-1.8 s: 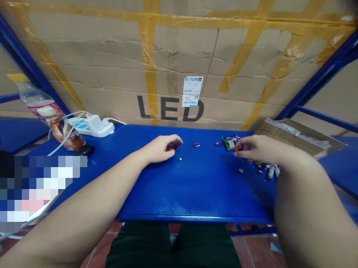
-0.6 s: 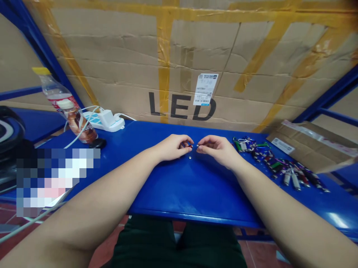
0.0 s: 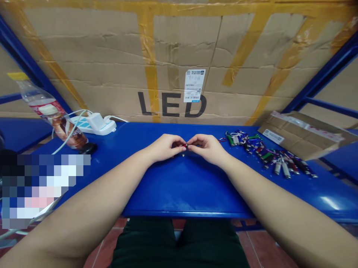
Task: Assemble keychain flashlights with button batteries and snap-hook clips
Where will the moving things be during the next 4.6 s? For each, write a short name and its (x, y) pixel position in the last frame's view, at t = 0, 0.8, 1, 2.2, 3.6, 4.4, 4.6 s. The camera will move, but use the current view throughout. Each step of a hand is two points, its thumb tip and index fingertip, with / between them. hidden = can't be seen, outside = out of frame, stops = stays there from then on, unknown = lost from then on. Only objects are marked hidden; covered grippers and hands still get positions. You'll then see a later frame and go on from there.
right hand: (187, 148)/(187, 145) (187, 147)/(192, 144) (187, 145)/(191, 145) (187, 145)/(187, 148) (187, 143)/(188, 149) (188, 143)/(189, 149) (189, 141)/(194, 151)

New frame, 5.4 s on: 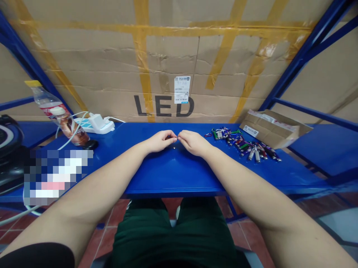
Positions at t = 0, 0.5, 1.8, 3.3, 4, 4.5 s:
red keychain flashlight: (173, 138) (176, 136) (178, 137) (178, 137) (177, 136) (165, 130)
left hand: (179, 140)/(175, 141) (179, 138)/(177, 139) (180, 139)/(181, 139) (181, 139)/(181, 139) (180, 137)/(179, 139) (169, 130)/(168, 130)
right hand: (179, 139)/(179, 143) (179, 133)/(184, 139) (181, 137)/(187, 139) (180, 136)/(184, 141) (177, 133)/(182, 140) (176, 149)/(172, 148)

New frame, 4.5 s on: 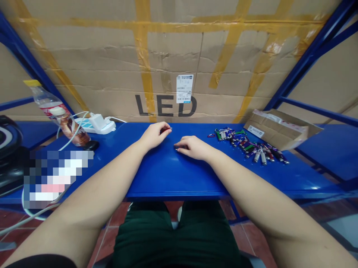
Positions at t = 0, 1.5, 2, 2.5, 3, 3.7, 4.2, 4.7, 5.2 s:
red keychain flashlight: (167, 130) (165, 134) (169, 135) (174, 136) (175, 138) (175, 139) (170, 137) (168, 136) (174, 137)
blue snap-hook clip: (211, 136) (206, 136) (200, 130) (186, 133) (182, 133) (181, 134) (175, 131) (176, 130) (180, 143)
left hand: (170, 130)/(170, 130) (167, 130)/(167, 126) (173, 133)/(172, 130) (180, 139)/(180, 136) (181, 141)/(181, 140) (181, 140)/(179, 140) (174, 135)/(177, 134) (174, 130)/(170, 135) (183, 139)/(178, 141)
right hand: (178, 150)/(174, 149) (209, 137)/(208, 137) (199, 129)/(203, 127) (185, 136)/(189, 130) (180, 137)/(183, 131) (183, 139)/(184, 135) (191, 128)/(187, 123) (194, 138)/(191, 137) (182, 142)/(184, 140)

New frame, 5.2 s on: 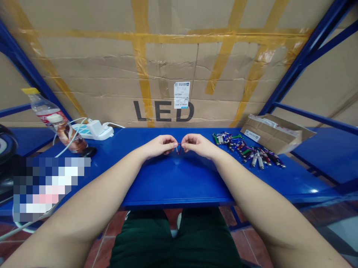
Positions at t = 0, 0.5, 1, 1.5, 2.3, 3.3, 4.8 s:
red keychain flashlight: (172, 144) (176, 146) (205, 139) (214, 139) (212, 138) hidden hidden
blue snap-hook clip: (178, 149) (184, 142) (206, 126) (211, 130) hidden hidden hidden
small open cardboard box: (275, 134) (275, 134) (275, 134) (275, 134) (275, 134) (241, 126) (194, 145)
green tissue pack: hidden hidden hidden hidden hidden (232, 126) (189, 142)
left hand: (181, 145)/(176, 147) (181, 152)/(178, 145) (179, 150)/(177, 145) (179, 151)/(177, 147) (177, 151)/(176, 148) (176, 138)/(176, 134) (177, 148)/(177, 126)
right hand: (180, 147)/(182, 145) (183, 143)/(187, 143) (204, 121)/(208, 123) (212, 126)/(212, 127) (235, 125)/(242, 117) (256, 141)/(261, 141) (196, 151)/(197, 132)

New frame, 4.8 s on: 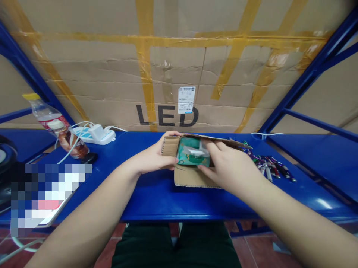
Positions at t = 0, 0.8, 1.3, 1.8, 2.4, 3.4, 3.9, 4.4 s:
small open cardboard box: (200, 162) (192, 139) (175, 159) (146, 144) (154, 141) (182, 154) (186, 155) (175, 161)
green tissue pack: (193, 152) (224, 176) (170, 157) (141, 140) (148, 138) (173, 149) (175, 149) (170, 155)
left hand: (181, 161)/(181, 136) (168, 142)/(166, 120) (153, 145)/(156, 139) (125, 142)/(126, 138) (132, 139)/(133, 134) (154, 148)/(159, 139) (154, 148)/(157, 141) (146, 144)/(148, 140)
right hand: (201, 162)/(202, 142) (220, 172)/(222, 171) (165, 145)/(161, 132) (207, 150)/(203, 146) (197, 149)/(195, 150) (191, 146)/(185, 146) (196, 146)/(193, 145) (203, 203)/(194, 153)

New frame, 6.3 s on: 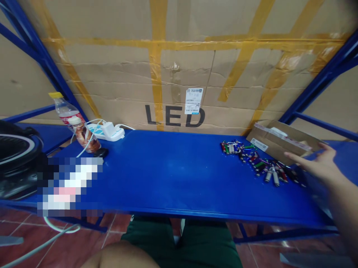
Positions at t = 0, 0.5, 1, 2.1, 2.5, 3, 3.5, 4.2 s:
red keychain flashlight: hidden hidden hidden (183, 149) (180, 150) (179, 149) (183, 159) (167, 143)
small metallic snap-hook clip: hidden hidden hidden (189, 150) (190, 150) (190, 153) (188, 164) (197, 154)

